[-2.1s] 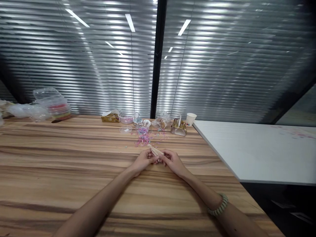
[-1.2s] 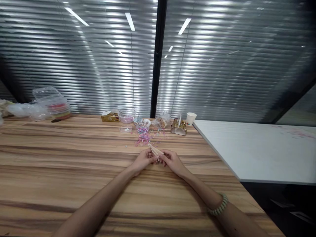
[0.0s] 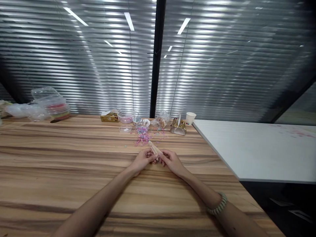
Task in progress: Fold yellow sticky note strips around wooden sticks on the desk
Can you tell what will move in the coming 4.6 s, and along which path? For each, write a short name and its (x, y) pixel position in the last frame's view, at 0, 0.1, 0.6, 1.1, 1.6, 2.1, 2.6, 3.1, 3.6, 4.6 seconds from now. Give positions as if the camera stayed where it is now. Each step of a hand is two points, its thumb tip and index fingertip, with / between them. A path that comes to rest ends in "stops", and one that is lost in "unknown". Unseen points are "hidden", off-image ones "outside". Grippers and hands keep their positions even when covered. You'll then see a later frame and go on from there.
beige folded paper strip: (155, 149) (155, 149) (157, 148) (157, 148) (162, 155) (162, 152) (165, 149) (163, 150) stops
right hand: (159, 154)/(157, 158) (159, 153)/(158, 159) (158, 155)/(160, 164) (157, 156)/(161, 165) (160, 150)/(163, 157) (163, 148)/(163, 155) (165, 145)/(166, 152) (163, 148)/(162, 150) (162, 150)/(161, 151) (161, 152)/(158, 150)

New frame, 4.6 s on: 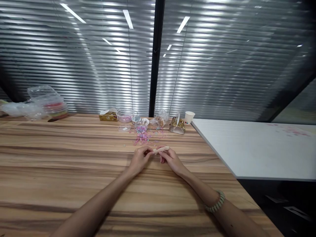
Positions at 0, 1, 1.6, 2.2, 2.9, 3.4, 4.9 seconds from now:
thin shiny twist tie: hidden hidden hidden hidden hidden (136, 144) (153, 151)
left hand: (154, 152)/(155, 154) (154, 152)/(156, 155) (156, 152)/(158, 150) (156, 153)/(160, 150) (144, 144)/(144, 143) (137, 144)/(137, 146) (158, 154)/(157, 154)
right hand: (159, 152)/(157, 150) (161, 150)/(159, 150) (160, 149)/(160, 153) (159, 151)/(158, 149) (159, 154)/(157, 157) (160, 150)/(157, 152) (156, 153)/(157, 153)

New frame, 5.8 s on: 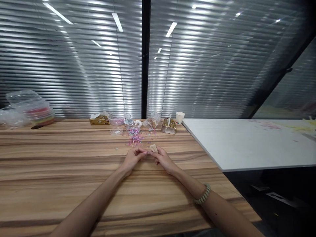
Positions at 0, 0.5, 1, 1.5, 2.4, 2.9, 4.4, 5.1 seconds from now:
beige folded paper strip: (154, 149) (158, 146) (156, 148) (153, 150) (148, 153) (148, 155) (156, 146) (146, 157)
left hand: (148, 152)/(147, 154) (148, 151)/(146, 153) (151, 155)/(152, 158) (149, 156)/(150, 158) (150, 158)/(149, 147) (150, 157)/(150, 149) (150, 151)/(150, 156) (147, 153)/(146, 155)
right hand: (150, 152)/(151, 152) (153, 147)/(156, 148) (152, 150)/(154, 151) (149, 154)/(148, 151) (150, 154)/(145, 154) (153, 157)/(145, 157) (158, 146)/(155, 148) (149, 159)/(147, 157)

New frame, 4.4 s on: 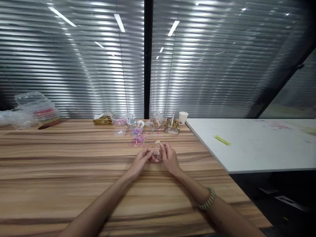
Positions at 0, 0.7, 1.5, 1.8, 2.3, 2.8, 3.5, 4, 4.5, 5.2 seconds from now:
beige folded paper strip: (159, 147) (150, 157) (151, 155) (151, 154) (153, 154) (148, 155) (146, 148) (148, 151) (26, 156) hidden
yellow folded paper strip: (223, 140) (223, 140) (223, 140) (223, 140) (223, 140) (223, 140) (218, 140) (217, 142) (213, 141) (148, 151)
left hand: (154, 152)/(154, 156) (151, 153)/(149, 155) (150, 152)/(152, 153) (150, 151)/(152, 153) (149, 151)/(149, 149) (147, 151)/(146, 156) (145, 151)/(142, 149) (146, 151)/(145, 152) (41, 165)/(44, 165) (152, 154)/(148, 144)
right hand: (161, 147)/(158, 148) (153, 159)/(150, 157) (154, 157)/(152, 155) (155, 155)/(153, 156) (153, 153)/(151, 155) (155, 149)/(153, 154) (217, 143)/(215, 144) (221, 146)/(217, 144) (217, 144)/(212, 139) (150, 154)/(147, 153)

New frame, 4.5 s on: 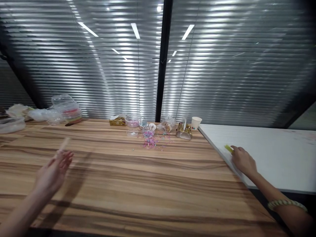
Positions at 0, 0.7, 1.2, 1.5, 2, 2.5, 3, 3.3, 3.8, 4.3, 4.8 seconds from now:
yellow folded paper strip: (230, 149) (163, 153) (170, 156) (171, 154) (172, 157) (174, 158) (168, 159) (168, 157) (168, 161) (167, 157) (170, 157)
thin shiny twist tie: hidden hidden hidden hidden hidden hidden (146, 147) (156, 155) (159, 155) (161, 155) (161, 158)
left hand: (71, 156)/(74, 157) (164, 156)/(161, 147) (163, 155)/(162, 155) (166, 156)/(164, 157) (174, 165)/(169, 165) (140, 149)/(141, 147) (147, 149)/(147, 151) (161, 161)/(160, 158) (162, 155)/(162, 156) (163, 157)/(164, 154) (159, 158)/(160, 161)
right hand: (235, 153)/(229, 147) (163, 156)/(159, 155) (166, 159)/(166, 152) (170, 155)/(169, 153) (171, 153)/(166, 156) (171, 152)/(168, 155) (167, 158)/(169, 156) (168, 156)/(170, 155) (165, 160)/(165, 159) (167, 159)/(164, 164) (169, 158)/(162, 157)

